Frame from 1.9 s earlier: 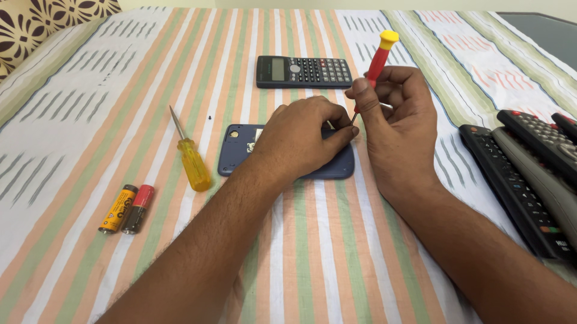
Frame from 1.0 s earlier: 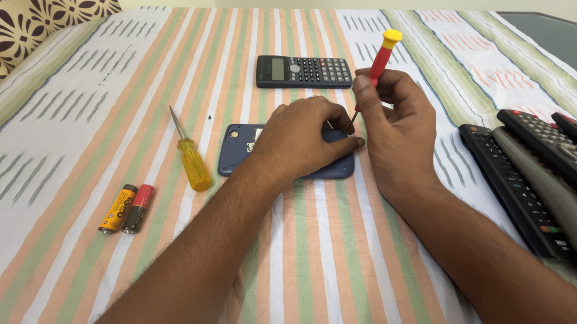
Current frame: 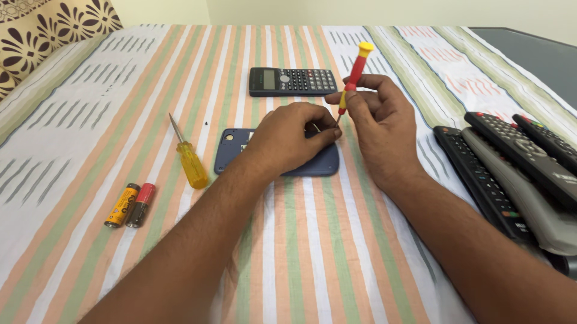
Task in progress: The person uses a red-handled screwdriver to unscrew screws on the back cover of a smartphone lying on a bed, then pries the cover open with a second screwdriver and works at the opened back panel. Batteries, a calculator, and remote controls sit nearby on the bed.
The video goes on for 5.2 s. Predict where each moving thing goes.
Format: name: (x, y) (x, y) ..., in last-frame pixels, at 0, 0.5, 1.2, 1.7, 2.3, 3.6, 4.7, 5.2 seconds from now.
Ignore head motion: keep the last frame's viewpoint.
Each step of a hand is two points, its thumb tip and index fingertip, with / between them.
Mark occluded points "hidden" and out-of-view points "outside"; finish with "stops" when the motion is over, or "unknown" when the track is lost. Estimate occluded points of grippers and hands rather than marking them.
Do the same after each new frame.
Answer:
red and yellow screwdriver: (352, 82) (368, 80) (379, 69) (380, 65) (370, 63) (323, 45) (316, 48) (326, 74)
dark blue smartphone: (277, 152) (295, 146) (307, 133) (307, 126) (297, 127) (267, 109) (255, 108) (255, 106)
left hand: (338, 138)/(329, 134) (356, 135)/(346, 128) (370, 114)/(361, 112) (374, 124)/(360, 107) (356, 113)/(349, 109) (325, 106)/(312, 88) (313, 111)/(299, 86) (312, 109)/(295, 58)
right hand: (352, 96)/(348, 84) (360, 89)/(363, 79) (378, 74)/(375, 63) (384, 67)/(377, 58) (359, 72)/(364, 57) (318, 58)/(321, 48) (307, 54)/(315, 37) (311, 80)/(305, 74)

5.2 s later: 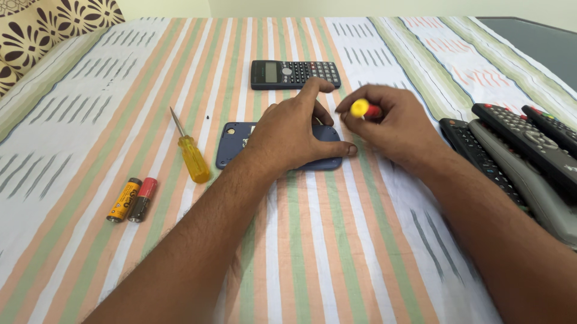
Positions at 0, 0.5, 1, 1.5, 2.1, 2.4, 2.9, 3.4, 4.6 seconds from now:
red and yellow screwdriver: (370, 111) (358, 122) (359, 122) (361, 100) (361, 98) (351, 104) (350, 105) (323, 106) (251, 73)
tiny black screw: hidden hidden hidden (331, 99) (319, 91) (312, 90) (321, 89) (301, 97) (155, 108)
left hand: (354, 156)/(330, 89) (355, 155)/(331, 89) (364, 151)/(339, 89) (334, 107)/(330, 104) (327, 98)/(321, 101) (320, 101)/(315, 103) (322, 101)/(317, 99) (292, 106)/(285, 103) (205, 120)/(196, 118)
right hand: (350, 117)/(343, 110) (342, 135)/(337, 129) (354, 133)/(342, 124) (337, 103)/(337, 102) (330, 96)/(331, 95) (328, 105)/(325, 96) (334, 110)/(333, 96) (306, 115)/(300, 94) (234, 91)/(239, 84)

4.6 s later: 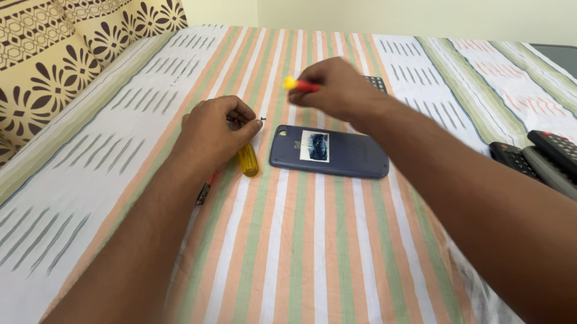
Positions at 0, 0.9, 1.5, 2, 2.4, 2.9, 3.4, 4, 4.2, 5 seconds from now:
red and yellow screwdriver: (307, 87) (435, 102) (428, 110) (422, 113) (421, 114) (405, 113) (407, 114) (392, 111) (393, 112) (400, 115)
dark blue smartphone: (329, 151) (328, 147) (327, 149) (324, 150) (324, 150) (322, 148) (317, 148) stops
left hand: (259, 127)/(250, 125) (355, 178)/(371, 103) (372, 186)/(359, 129) (369, 187)/(354, 135) (370, 189)/(355, 136) (366, 186)/(353, 135) (361, 185)/(348, 136) (383, 161)/(374, 141) (385, 159)/(377, 149) (385, 163)/(375, 155)
right hand: (289, 103)/(293, 96) (429, 98)/(425, 78) (416, 114)/(424, 87) (410, 118)/(416, 91) (408, 121)/(415, 92) (395, 121)/(392, 98) (405, 119)/(391, 98) (393, 119)/(387, 100) (392, 118)/(390, 98) (385, 121)/(393, 116)

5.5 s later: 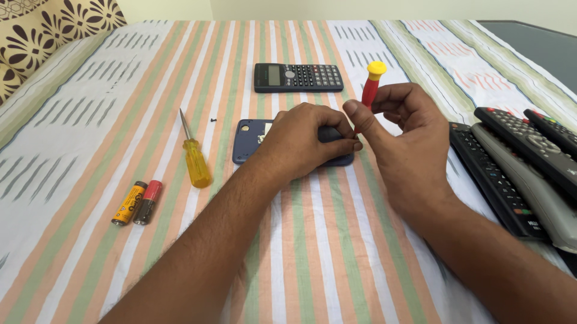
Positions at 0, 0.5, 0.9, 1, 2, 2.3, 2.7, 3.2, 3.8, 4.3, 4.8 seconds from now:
red and yellow screwdriver: (367, 101) (370, 102) (368, 103) (369, 103) (368, 103) (367, 103) (364, 101) (356, 105) (352, 104) (356, 103) (351, 102)
left hand: (361, 149)/(347, 146) (360, 151)/(349, 146) (361, 151)/(348, 147) (361, 151)/(348, 147) (360, 153)/(346, 146) (359, 155)/(344, 148) (357, 154)/(344, 144) (352, 154)/(337, 147) stops
right hand: (350, 109)/(367, 102) (359, 110)/(360, 103) (354, 107)/(369, 106) (356, 109)/(369, 107) (354, 109)/(362, 111) (352, 109)/(358, 105) (353, 110)/(362, 108) (342, 111)/(359, 97) (343, 115)/(350, 104) (349, 114)/(360, 91) (339, 112)/(357, 89)

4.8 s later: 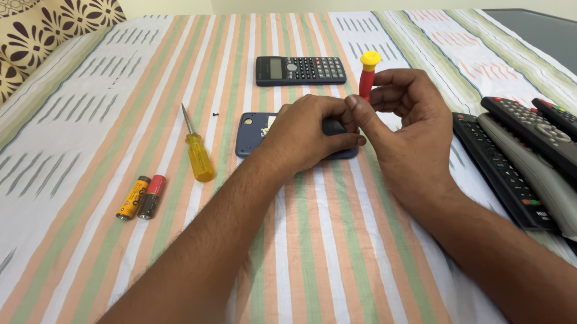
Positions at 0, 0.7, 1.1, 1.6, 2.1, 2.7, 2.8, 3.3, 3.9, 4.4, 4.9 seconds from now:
red and yellow screwdriver: (364, 94) (365, 89) (372, 87) (373, 89) (382, 89) (389, 86) (395, 88) (389, 89) (384, 91) (392, 90) (394, 90)
left hand: (362, 143)/(347, 139) (363, 141)/(346, 141) (365, 142)/(354, 135) (367, 141)/(354, 138) (365, 143)/(355, 134) (369, 159)/(358, 137) (370, 167)/(360, 138) (371, 147)/(361, 138) (370, 149)/(361, 143) (374, 156)/(366, 139) (377, 142)/(366, 139)
right hand: (353, 104)/(371, 81) (355, 97)/(376, 77) (365, 98)/(366, 79) (358, 92)/(375, 81) (367, 97)/(373, 84) (378, 93)/(394, 73) (386, 94)/(398, 73) (389, 99)/(393, 73) (372, 102)/(393, 75) (397, 95)/(386, 68) (379, 100)/(400, 65)

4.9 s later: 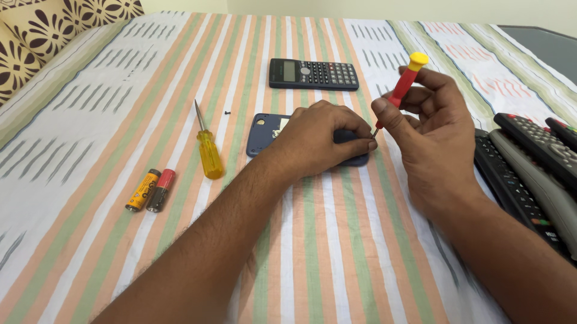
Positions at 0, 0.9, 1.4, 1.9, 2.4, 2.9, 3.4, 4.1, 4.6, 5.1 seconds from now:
red and yellow screwdriver: (397, 97) (397, 94) (398, 93) (397, 97) (389, 100) (384, 97) (377, 100) (386, 99) (388, 102) (401, 104)
left hand: (376, 148)/(366, 144) (377, 146)/(369, 139) (380, 150)/(368, 141) (380, 152)/(365, 144) (379, 153)/(363, 148) (377, 153)/(361, 142) (376, 149)/(360, 142) (376, 156)/(365, 145) (378, 156)/(362, 147) (378, 175)/(370, 134)
right hand: (381, 106)/(404, 73) (398, 105)/(410, 68) (389, 108)/(408, 73) (372, 126)/(396, 87) (377, 124)/(394, 87) (376, 116)/(390, 86) (364, 113)/(392, 74) (381, 117)/(409, 85) (376, 117)/(407, 85) (400, 111)/(403, 89)

